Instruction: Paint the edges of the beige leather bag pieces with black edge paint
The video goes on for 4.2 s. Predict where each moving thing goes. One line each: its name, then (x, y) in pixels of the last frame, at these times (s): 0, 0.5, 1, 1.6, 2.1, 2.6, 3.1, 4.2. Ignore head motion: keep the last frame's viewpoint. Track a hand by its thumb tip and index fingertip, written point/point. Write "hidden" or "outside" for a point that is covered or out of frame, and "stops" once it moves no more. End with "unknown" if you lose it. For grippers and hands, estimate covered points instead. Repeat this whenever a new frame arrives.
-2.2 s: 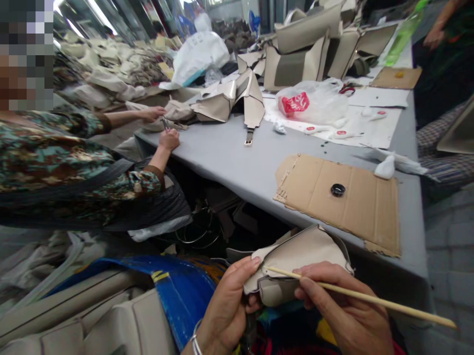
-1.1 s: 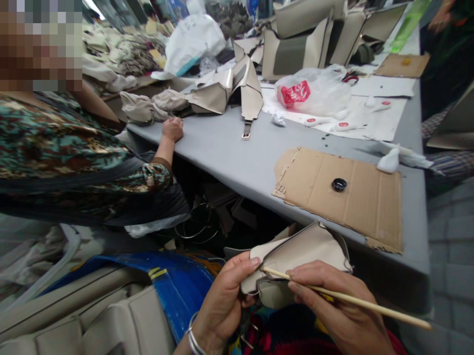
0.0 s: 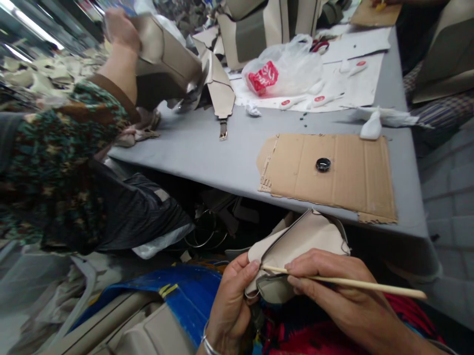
beige leather bag: (298, 247) (296, 251) (289, 254) (285, 252) (285, 252) (284, 252) (283, 251) (279, 265)
wooden paint stick: (344, 282) (365, 283) (382, 268) (355, 271) (353, 270) (352, 269) (353, 270) (333, 273)
left hand: (262, 259)/(267, 252) (262, 258)/(265, 250) (253, 255)/(258, 254) (251, 255)/(255, 255) (250, 254)/(256, 254) (251, 254)/(255, 255) (248, 252)/(251, 254) (288, 290)/(293, 284)
right hand: (295, 282)/(289, 282) (307, 283)/(303, 281) (343, 267)/(336, 249) (325, 258)/(316, 246) (322, 255)/(315, 245) (326, 255)/(316, 246) (326, 255)/(317, 247) (314, 261)/(300, 262)

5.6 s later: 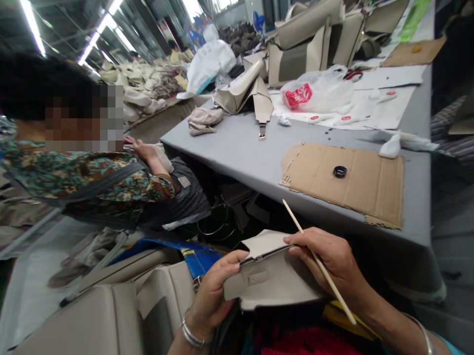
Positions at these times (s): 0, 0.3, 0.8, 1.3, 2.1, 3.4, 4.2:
beige leather bag: (273, 273) (271, 263) (283, 251) (289, 250) (285, 253) (287, 252) (286, 270)
wooden paint stick: (319, 262) (316, 252) (322, 244) (330, 247) (325, 247) (326, 245) (296, 232)
right hand: (293, 251)/(286, 244) (290, 238)/(283, 229) (300, 232)/(296, 226) (308, 235)/(303, 231) (305, 244)/(302, 240) (310, 250)/(306, 245) (274, 246)/(280, 223)

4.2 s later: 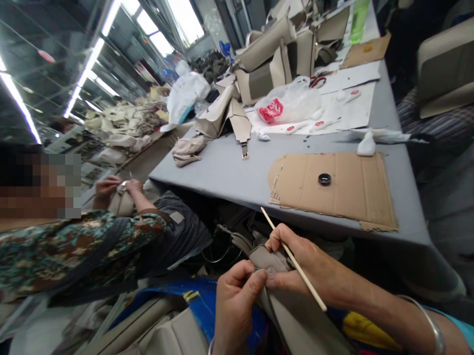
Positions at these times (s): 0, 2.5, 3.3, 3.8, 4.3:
beige leather bag: (290, 308) hidden hidden (298, 287) (300, 290)
wooden paint stick: (293, 259) (363, 194) (383, 154) (363, 232) (346, 249)
right hand: (273, 281)/(275, 254) (347, 191)/(333, 189) (358, 156)/(355, 160) (331, 233)/(333, 234) (313, 252)/(312, 256)

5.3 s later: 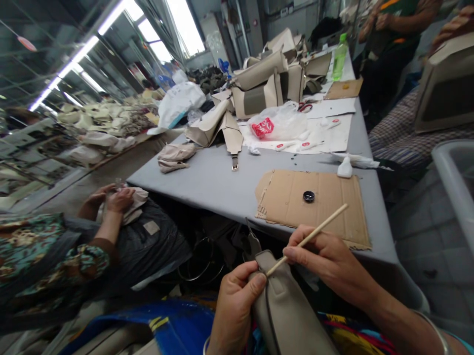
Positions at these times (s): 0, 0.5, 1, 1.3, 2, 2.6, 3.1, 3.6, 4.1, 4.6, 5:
beige leather bag: (287, 314) (278, 309) (280, 311) (281, 309) (278, 313) (268, 304) (279, 299) (277, 297) (268, 291) (280, 302) (275, 301)
wooden paint stick: (307, 240) (306, 243) (347, 258) (332, 287) (309, 290) (312, 293) (316, 287) (310, 278) (308, 275) (307, 271) (307, 276)
left hand: (266, 276)/(264, 265) (260, 273)/(257, 264) (261, 273)/(259, 265) (261, 273)/(258, 264) (259, 272)/(256, 263) (234, 261)/(230, 257) (239, 274)/(236, 266) (241, 280)/(241, 268) (242, 284)/(240, 271) (251, 316)/(242, 296) (251, 314)/(250, 298)
right hand: (287, 249)/(291, 260) (284, 251)/(286, 259) (310, 261)/(304, 257) (297, 268)/(290, 251) (282, 289)/(282, 261) (300, 300)/(294, 283) (304, 283)/(294, 280) (304, 290)/(292, 283) unknown

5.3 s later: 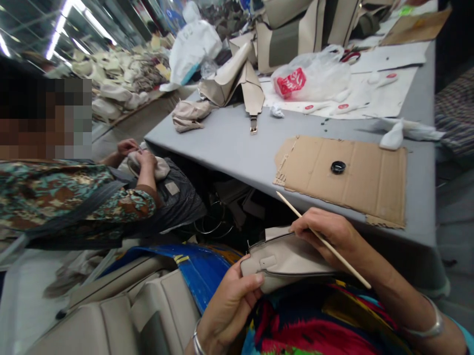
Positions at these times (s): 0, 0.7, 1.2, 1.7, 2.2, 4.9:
beige leather bag: (287, 258) (297, 262) (305, 261) (308, 262) (308, 261) (257, 213)
wooden paint stick: (324, 240) (327, 231) (327, 224) (330, 223) (334, 225) (415, 149)
left hand: (263, 274)/(264, 252) (264, 264)/(275, 263) (282, 275)/(293, 277) (291, 278)/(304, 284) (294, 275)/(305, 281) (269, 232)/(265, 228)
right hand: (304, 230)/(300, 239) (307, 234)/(297, 229) (312, 227)/(306, 227) (317, 227)/(310, 223) (321, 228)/(313, 223) (386, 146)/(384, 153)

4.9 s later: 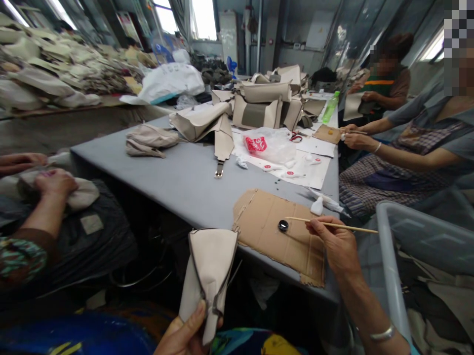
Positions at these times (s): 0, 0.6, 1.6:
wooden paint stick: (332, 225) (258, 250) (251, 261)
left hand: (219, 299)/(215, 293) (210, 299)/(218, 290) (209, 297)/(214, 276)
right hand: (316, 219)/(316, 222) (240, 264)/(247, 267) (229, 281)/(238, 284)

